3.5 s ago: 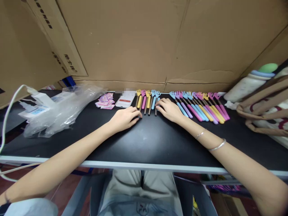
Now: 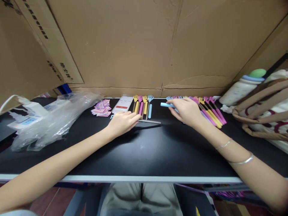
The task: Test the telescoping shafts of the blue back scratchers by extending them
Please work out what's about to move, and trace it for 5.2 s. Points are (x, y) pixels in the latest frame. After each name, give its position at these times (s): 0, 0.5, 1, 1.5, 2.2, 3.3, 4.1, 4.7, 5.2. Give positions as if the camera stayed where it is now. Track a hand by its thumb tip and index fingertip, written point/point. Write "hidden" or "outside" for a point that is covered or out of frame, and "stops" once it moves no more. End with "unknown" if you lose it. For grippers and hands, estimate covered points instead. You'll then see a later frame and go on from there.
light blue scratcher handle: (168, 105) (167, 113) (168, 117) (168, 117) (167, 115) (167, 122) (167, 118) stops
right hand: (170, 106)/(167, 103) (169, 115)/(165, 113) (168, 118)/(166, 117) (168, 118)/(166, 116) (167, 116)/(166, 115) (165, 122)/(163, 123) (168, 115)/(169, 117) (163, 118)/(163, 115) (163, 119)/(163, 119)

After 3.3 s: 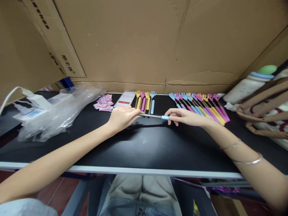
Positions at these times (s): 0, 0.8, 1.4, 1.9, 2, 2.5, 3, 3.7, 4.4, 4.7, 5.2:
light blue scratcher handle: (170, 118) (170, 115) (169, 112) (169, 114) (169, 116) (169, 111) (168, 115) (168, 110) (168, 115) (168, 114) (166, 118)
right hand: (168, 118)/(166, 119) (171, 111)/(172, 113) (166, 114)/(167, 111) (166, 115)/(165, 115) (166, 116)/(165, 118) (166, 114)/(165, 111) (166, 115)/(164, 116) (167, 112)/(168, 111) (166, 115)/(165, 115) (167, 115)/(168, 113) (164, 117)/(164, 121)

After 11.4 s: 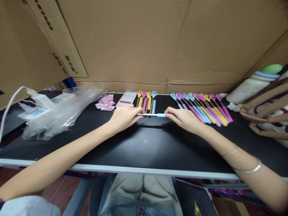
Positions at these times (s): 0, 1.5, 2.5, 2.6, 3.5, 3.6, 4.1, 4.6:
light blue scratcher handle: (166, 115) (170, 116) (168, 115) (169, 115) (169, 108) (169, 109) (169, 111) (168, 116)
left hand: (142, 116)/(141, 113) (136, 117)/(139, 114) (137, 115)/(135, 114) (138, 116)/(136, 114) (137, 111)/(135, 110) (137, 112)/(136, 111) (137, 112)/(135, 111) (139, 115)/(133, 114)
right hand: (167, 114)/(167, 117) (169, 114)/(170, 117) (167, 117)/(168, 115) (167, 117)/(168, 116) (170, 110)/(173, 108) (170, 111)/(172, 108) (170, 112)/(170, 111) (169, 115)/(171, 122)

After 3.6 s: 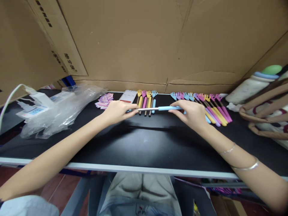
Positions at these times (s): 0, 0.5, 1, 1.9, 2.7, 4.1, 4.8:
blue-clawed back scratcher with metal shaft: (138, 109) (138, 111) (140, 113) (140, 116) (139, 112) (141, 116) (139, 112)
light blue scratcher handle: (169, 108) (169, 110) (168, 116) (168, 119) (167, 112) (168, 118) (167, 114)
left hand: (137, 111)/(135, 110) (137, 111)/(135, 110) (139, 114)/(133, 114) (141, 116)/(136, 116) (139, 113)/(132, 113) (142, 117)/(134, 116) (141, 113)/(134, 113)
right hand: (170, 110)/(172, 108) (170, 112)/(170, 111) (169, 115)/(171, 122) (166, 119)/(166, 124) (168, 113)/(167, 113) (167, 117)/(168, 120) (166, 116)/(166, 115)

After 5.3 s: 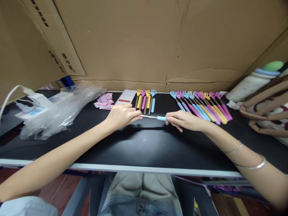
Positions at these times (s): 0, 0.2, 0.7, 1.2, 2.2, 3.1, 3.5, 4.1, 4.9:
light blue scratcher handle: (166, 119) (166, 114) (166, 113) (166, 114) (165, 114) (165, 116) (165, 111) (165, 118) (166, 113)
left hand: (142, 116)/(135, 116) (141, 115)/(134, 114) (141, 115)/(136, 115) (141, 115)/(133, 114) (142, 116)/(135, 116) (142, 115)/(134, 114) (141, 114)/(138, 111) (141, 116)/(140, 112) (142, 113)/(140, 110)
right hand: (166, 118)/(167, 125) (167, 112)/(166, 116) (164, 115)/(163, 112) (164, 116)/(163, 115) (164, 116)/(163, 114) (163, 118)/(162, 117) (165, 114)/(167, 110) (165, 119)/(164, 122) (164, 115)/(163, 113)

